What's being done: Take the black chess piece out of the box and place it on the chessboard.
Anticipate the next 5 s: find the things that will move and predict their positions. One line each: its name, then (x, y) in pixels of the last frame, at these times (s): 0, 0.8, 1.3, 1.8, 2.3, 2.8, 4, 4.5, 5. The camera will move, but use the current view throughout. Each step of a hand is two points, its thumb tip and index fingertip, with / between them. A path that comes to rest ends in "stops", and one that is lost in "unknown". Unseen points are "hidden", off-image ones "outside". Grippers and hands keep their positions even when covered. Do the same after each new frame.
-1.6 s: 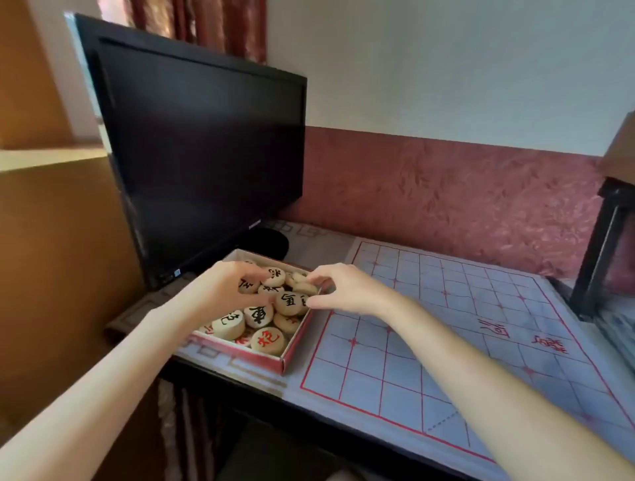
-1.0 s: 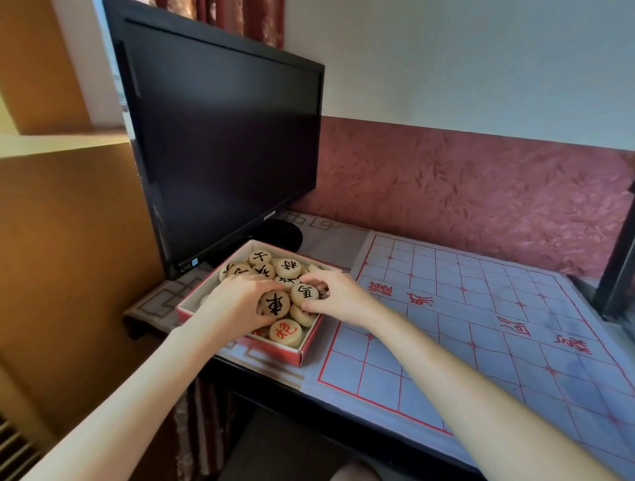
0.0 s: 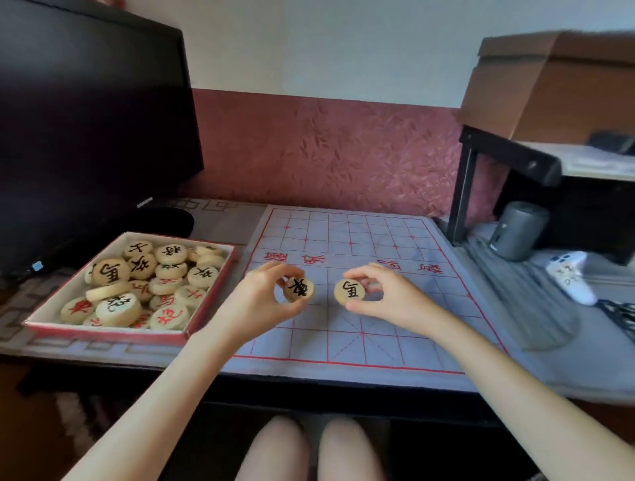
black horse chess piece: (349, 291) (490, 365) stops
black chariot chess piece: (299, 289) (408, 335) (423, 337) (536, 369) (533, 374) (527, 376) stops
black soldier chess piece: (202, 275) (202, 275) (202, 275) (202, 275) (202, 275) (202, 275) (201, 274) (196, 276) (186, 280)
left hand: (311, 297)/(307, 274) (416, 346)/(414, 316) (433, 349)/(431, 319) (548, 383)/(538, 347) (554, 393)/(536, 344) (386, 284)/(390, 269) (129, 284)/(103, 274) (136, 290)/(112, 267) (144, 296)/(124, 268)
right hand: (344, 304)/(341, 276) (490, 385)/(478, 350) (493, 381)/(485, 335) (579, 363)/(561, 336) (565, 361)/(550, 335) (437, 302)/(423, 281) (192, 276)/(206, 261) (181, 276)/(207, 262) (171, 288)/(186, 268)

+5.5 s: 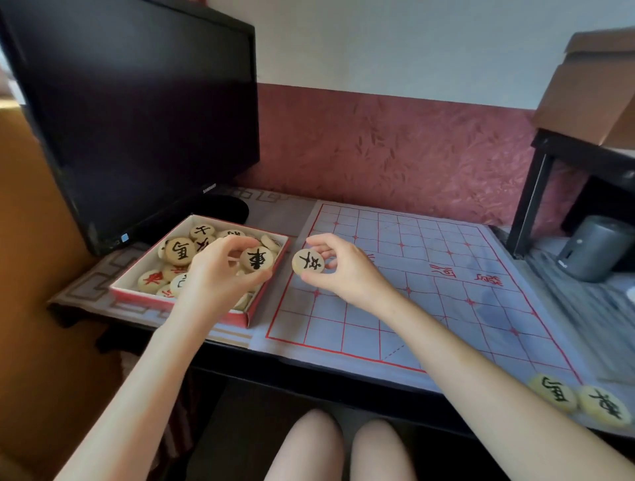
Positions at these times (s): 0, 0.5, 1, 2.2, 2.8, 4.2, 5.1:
black chariot chess piece: (257, 260) (340, 276) (412, 294) (305, 303) (271, 335) stops
black soldier chess piece: (309, 262) (398, 286) (529, 306) (539, 311) stops
black cannon chess piece: (181, 284) (181, 284) (181, 284) (181, 284) (181, 284) (186, 282) (308, 278)
black general chess piece: (233, 238) (233, 238) (233, 238) (233, 238) (233, 238) (232, 237) (382, 313)
left hand: (271, 269)/(259, 240) (354, 284)/(346, 257) (426, 301)/(419, 274) (322, 313)/(311, 284) (285, 352)/(270, 322) (205, 284)/(183, 261) (323, 287)/(309, 261)
right hand: (299, 271)/(305, 240) (389, 296)/(391, 267) (517, 313)/(521, 292) (373, 287)/(364, 272) (320, 297)/(309, 283) (229, 239)/(229, 219) (375, 326)/(367, 291)

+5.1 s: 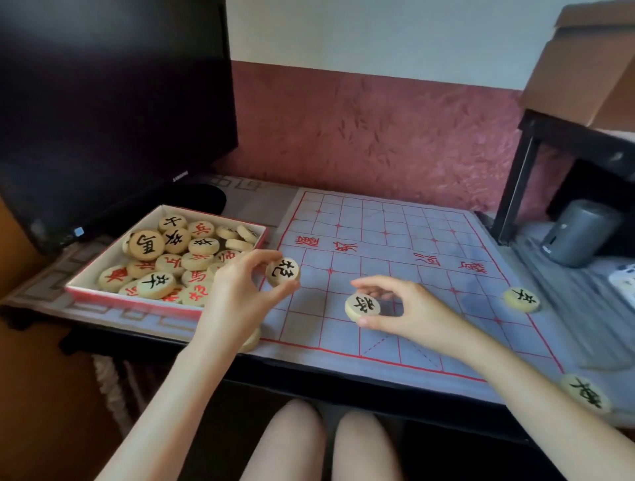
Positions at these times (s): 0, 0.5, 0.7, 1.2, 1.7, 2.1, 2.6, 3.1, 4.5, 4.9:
black cannon chess piece: (283, 272) (311, 280) (303, 281) (294, 281) stops
black general chess piece: (362, 306) (408, 358) stops
black soldier chess piece: (156, 285) (156, 285) (156, 285) (156, 285) (156, 285) (159, 283) (157, 279) (267, 256) (394, 277) (394, 277)
black soldier chess piece: (203, 245) (203, 245) (203, 245) (203, 245) (203, 245) (203, 245) (205, 243) (330, 246) (458, 289) (458, 289)
left hand: (299, 281)/(285, 254) (325, 288)/(315, 262) (317, 290)/(305, 263) (305, 283)/(293, 262) (245, 256)/(240, 236) (177, 282)/(151, 268) (174, 282)/(153, 261) (282, 261)/(271, 239) (383, 253)/(380, 239) (237, 224)/(241, 210)
right hand: (354, 321)/(346, 284) (401, 379)/(389, 329) (401, 362)/(390, 317) (385, 330)/(373, 300) (302, 280)/(295, 258) (210, 247)/(209, 229) (191, 242)/(204, 226) (320, 255)/(321, 232) (414, 267)/(414, 241) (299, 247)/(295, 226)

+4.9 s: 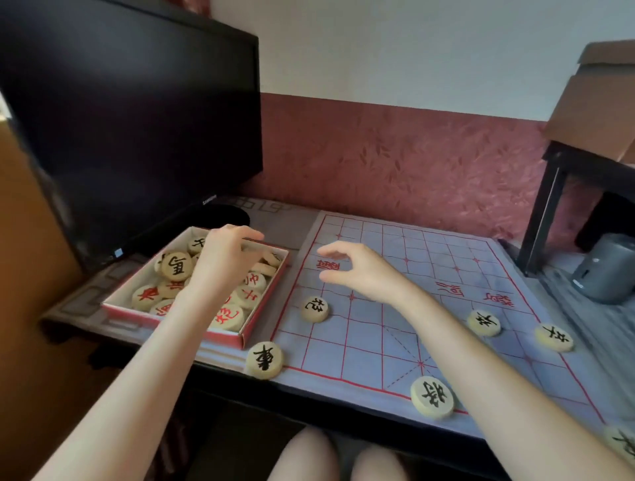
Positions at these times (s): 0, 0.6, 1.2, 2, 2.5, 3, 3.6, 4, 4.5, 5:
black horse chess piece: (176, 265) (177, 265) (179, 269) (260, 266) (275, 273) (295, 347) (300, 365) stops
black soldier chess piece: hidden (269, 256) (247, 266) (345, 275) (350, 292) stops
left hand: (260, 249)/(264, 235) (178, 277)/(188, 247) (191, 279)/(179, 244) (272, 275)/(262, 249) (285, 278)/(278, 254) (306, 366)/(307, 326) (311, 370)/(311, 324) (220, 287)/(223, 273) (168, 262)/(166, 236) (179, 265)/(173, 242)
right hand: (319, 273)/(315, 252) (267, 251)/(267, 247) (238, 275)/(246, 247) (336, 283)/(337, 261) (345, 301)/(345, 273) (356, 297)/(349, 278) (337, 314)/(329, 294) (276, 287)/(269, 270) (235, 259)/(248, 255) (231, 262)/(243, 245)

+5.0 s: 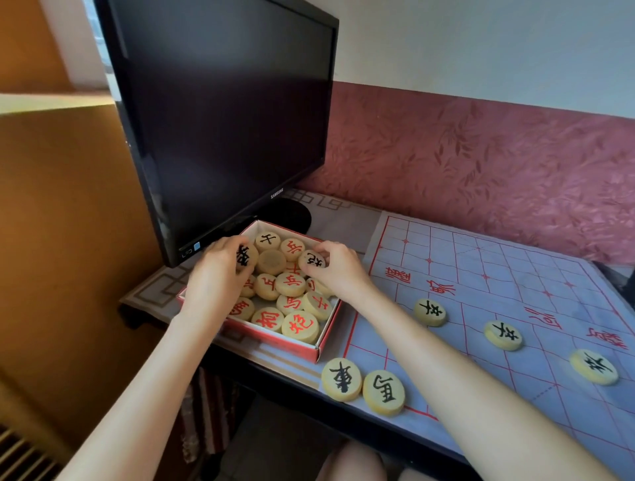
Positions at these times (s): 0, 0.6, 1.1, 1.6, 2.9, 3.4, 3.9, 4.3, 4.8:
black elephant chess piece: (245, 257) (253, 260) (260, 257) (327, 265) (574, 397) outside outside outside outside
black cannon chess piece: (313, 261) (306, 263) (311, 258) (386, 273) outside outside stops
left hand: (252, 263)/(246, 237) (269, 267)/(262, 241) (274, 264)/(264, 231) (340, 277)/(333, 249) (610, 425)/(599, 374) outside outside outside (367, 296)/(369, 278)
right hand: (302, 263)/(312, 245) (294, 268)/(300, 246) (300, 261)/(309, 241) (378, 280)/(381, 257) outside outside outside outside/(628, 370) (447, 327)/(437, 302)

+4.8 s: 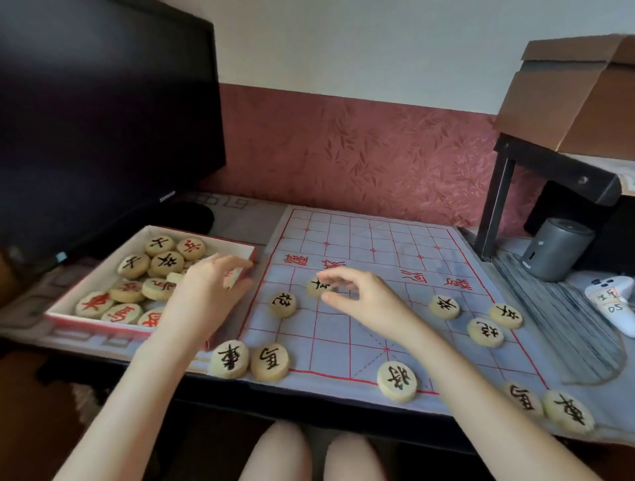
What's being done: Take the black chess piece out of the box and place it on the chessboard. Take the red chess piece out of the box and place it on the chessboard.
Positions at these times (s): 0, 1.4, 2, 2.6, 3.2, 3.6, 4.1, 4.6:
red soldier chess piece: hidden (180, 271) (276, 268) (381, 243) (420, 245) (421, 249) (417, 248) (412, 247)
red cannon chess piece: hidden (221, 261) (313, 261) (424, 251) (438, 241) stops
left hand: (249, 279)/(252, 263) (195, 279)/(184, 249) (288, 279)/(280, 251) (392, 251)/(381, 232) (426, 248)/(415, 236) (428, 252)/(417, 240) (359, 231)/(361, 224) (205, 246)/(211, 234)
right hand: (320, 294)/(314, 274) (216, 273)/(216, 246) (307, 272)/(305, 245) (413, 258)/(417, 238) (430, 244)/(435, 231) (433, 245)/(439, 231) (384, 230)/(379, 218) (248, 251)/(240, 238)

